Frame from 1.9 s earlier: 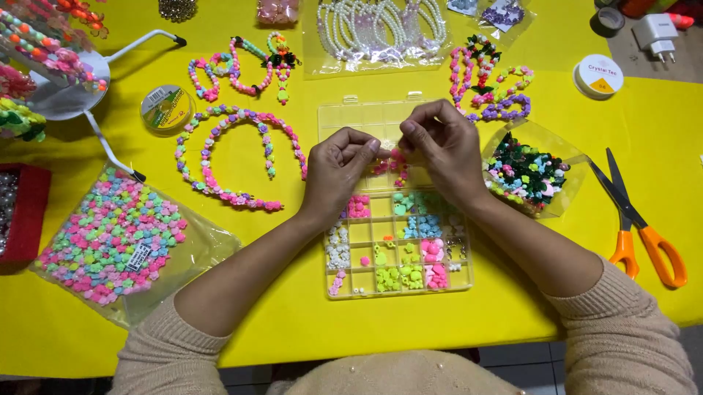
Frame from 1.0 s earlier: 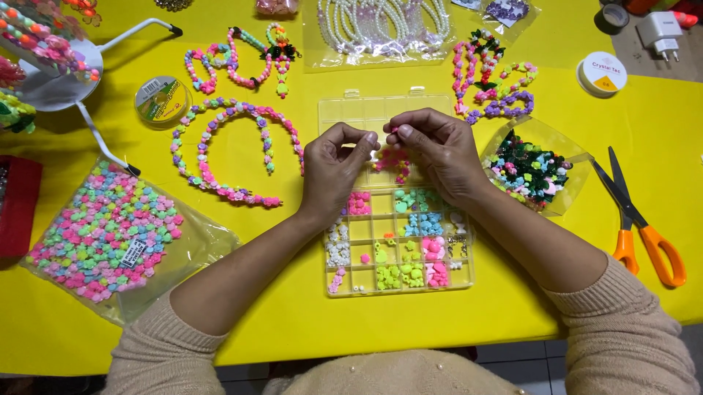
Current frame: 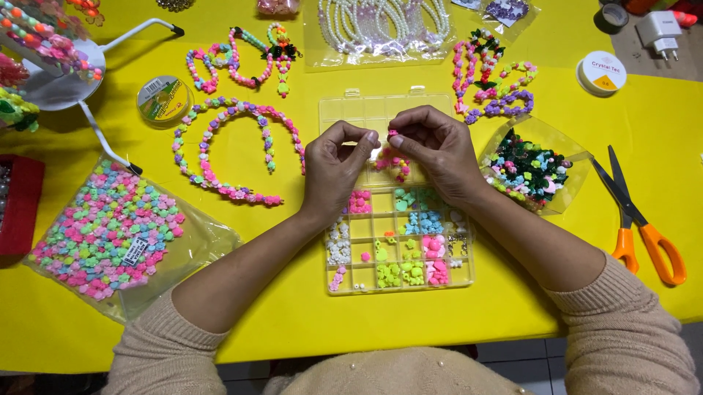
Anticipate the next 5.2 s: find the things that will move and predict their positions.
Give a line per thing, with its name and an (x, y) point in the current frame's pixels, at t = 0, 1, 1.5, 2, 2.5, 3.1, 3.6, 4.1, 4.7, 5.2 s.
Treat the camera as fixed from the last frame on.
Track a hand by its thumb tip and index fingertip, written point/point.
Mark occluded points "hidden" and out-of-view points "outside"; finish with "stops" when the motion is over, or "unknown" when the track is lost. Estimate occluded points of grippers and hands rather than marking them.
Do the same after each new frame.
left hand: (375, 134)/(376, 138) (377, 137)/(378, 137) (379, 142)/(380, 143) (382, 138)/(383, 139) (379, 137)/(380, 138) (387, 146)/(395, 142) (361, 126)/(383, 140) (357, 125)/(377, 132) (368, 130)/(382, 132) (374, 131)/(386, 141)
right hand: (388, 143)/(391, 125) (385, 144)/(390, 128) (387, 147)/(383, 137) (385, 151)/(385, 135) (389, 143)/(388, 135) (388, 124)/(385, 121) (384, 149)/(379, 147) (385, 143)/(383, 138) (365, 208)/(366, 207) (362, 205)/(364, 201)

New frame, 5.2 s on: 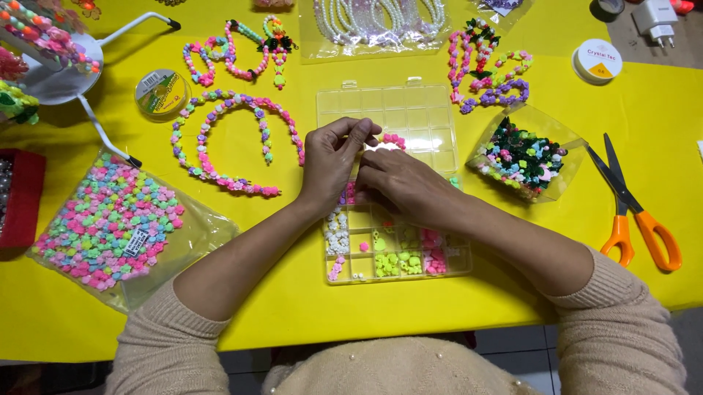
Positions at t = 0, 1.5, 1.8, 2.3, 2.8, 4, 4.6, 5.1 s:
string of pink beads: (391, 140) (393, 151) stops
left hand: (370, 119)/(382, 129) (381, 132)/(388, 137) stops
right hand: (360, 194)/(362, 190) (396, 116)/(394, 115) (407, 105)/(401, 104) (400, 119)/(390, 111) stops

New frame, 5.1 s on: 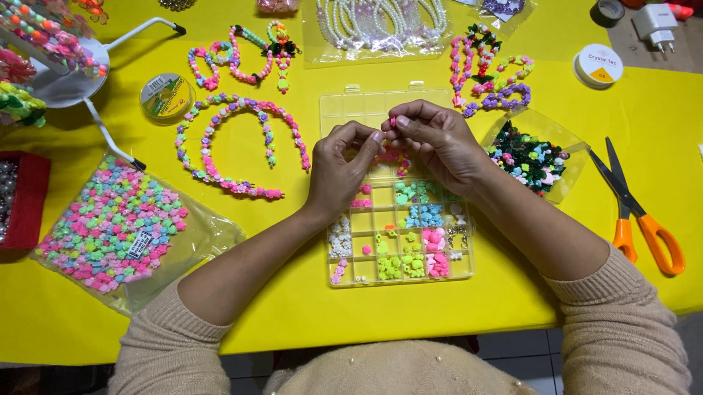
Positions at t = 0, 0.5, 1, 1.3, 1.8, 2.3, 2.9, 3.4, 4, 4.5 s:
string of pink beads: (395, 157) (395, 158) (395, 156) (392, 154) (393, 154) (394, 155) (393, 149) (407, 260) (399, 242) (409, 173)
small pink bead: (393, 122) (391, 122) (384, 132) (387, 135) hidden hidden hidden hidden hidden hidden
left hand: (381, 134)/(387, 140) (380, 135)/(387, 140) (381, 138)/(388, 141) (380, 128)/(389, 132) (317, 140)/(352, 126) (349, 156)/(343, 160) (336, 142)/(341, 156) (375, 226)/(378, 232) (372, 203)/(380, 205) (384, 166)/(395, 162)
right hand: (400, 123)/(391, 114) (397, 124)/(391, 115) (384, 137)/(387, 127) (397, 119)/(401, 116) (412, 103)/(419, 108) (415, 101)/(422, 106) (447, 108)/(465, 111) (439, 206)/(441, 204) (422, 172)/(424, 170) (451, 132)/(461, 130)

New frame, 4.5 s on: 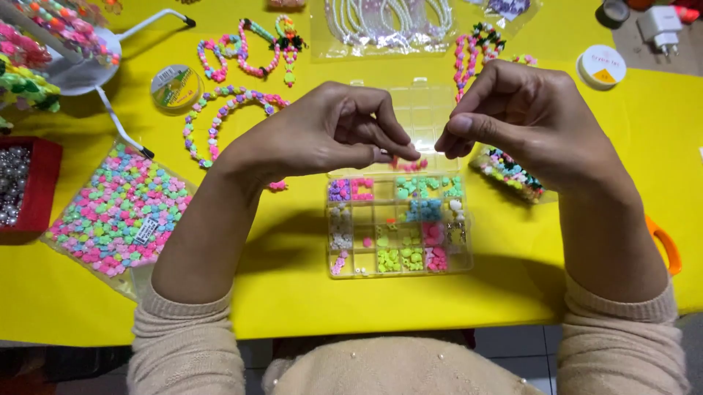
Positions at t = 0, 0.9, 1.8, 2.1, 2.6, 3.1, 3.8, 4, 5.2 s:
string of pink beads: (410, 165) (387, 154) (388, 153) (387, 149) (384, 150) (383, 140) (385, 139) (387, 150) (389, 150)
left hand: (386, 157)/(396, 154) (378, 96)/(379, 92) (373, 99)/(379, 93) (368, 92)/(377, 92) (370, 92)/(375, 97) (368, 90)/(377, 98) (376, 99)/(380, 109) (381, 105)/(385, 115) (386, 108)/(387, 116)
right hand: (452, 125)/(461, 125) (412, 85)/(420, 86) (403, 101)/(401, 92) (405, 98)/(402, 88) (391, 120)/(389, 108) (363, 196)/(365, 198) (364, 191)/(361, 190) (398, 116)/(400, 110) (409, 95)/(404, 85)

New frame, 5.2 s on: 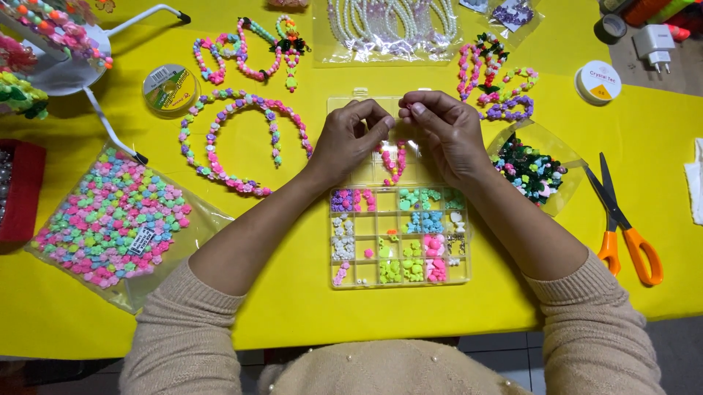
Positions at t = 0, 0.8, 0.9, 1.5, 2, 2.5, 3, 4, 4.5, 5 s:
small pink bead: (409, 108) (403, 111) (402, 110) (397, 117) (398, 118) (405, 110) (409, 109) (403, 114) (398, 117) (393, 126)
left hand: (392, 121)/(392, 129) (391, 123)/(391, 131) (390, 123)/(390, 131) (391, 122)/(393, 130) (398, 123)/(396, 129) (397, 127)/(397, 133) (396, 128)/(397, 133) (395, 124)/(397, 130) (396, 123)/(402, 127) (397, 120)/(400, 114)
right hand: (415, 108)/(409, 97) (409, 113)/(407, 96) (408, 114)/(408, 96) (399, 121)/(402, 100) (398, 124)/(399, 111) (407, 112)/(403, 105) (414, 108)/(407, 105) (407, 115)/(403, 110) (400, 117)/(399, 111) (400, 104)/(403, 102)

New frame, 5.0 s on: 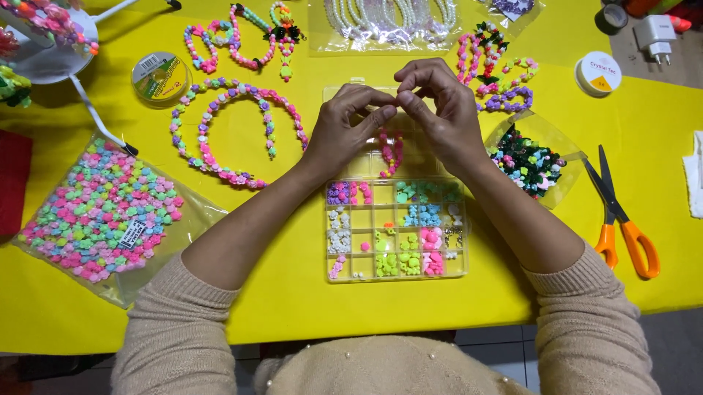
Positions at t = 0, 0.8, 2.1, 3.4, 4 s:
small pink bead: (390, 118) (383, 131) (378, 127) stops
left hand: (395, 112)/(397, 106) (376, 100)/(378, 110) (368, 97)/(369, 108) stops
right hand: (397, 95)/(401, 94) (426, 109)/(415, 108) (411, 120)/(410, 118) (405, 134)/(400, 132) (398, 135)/(390, 134)

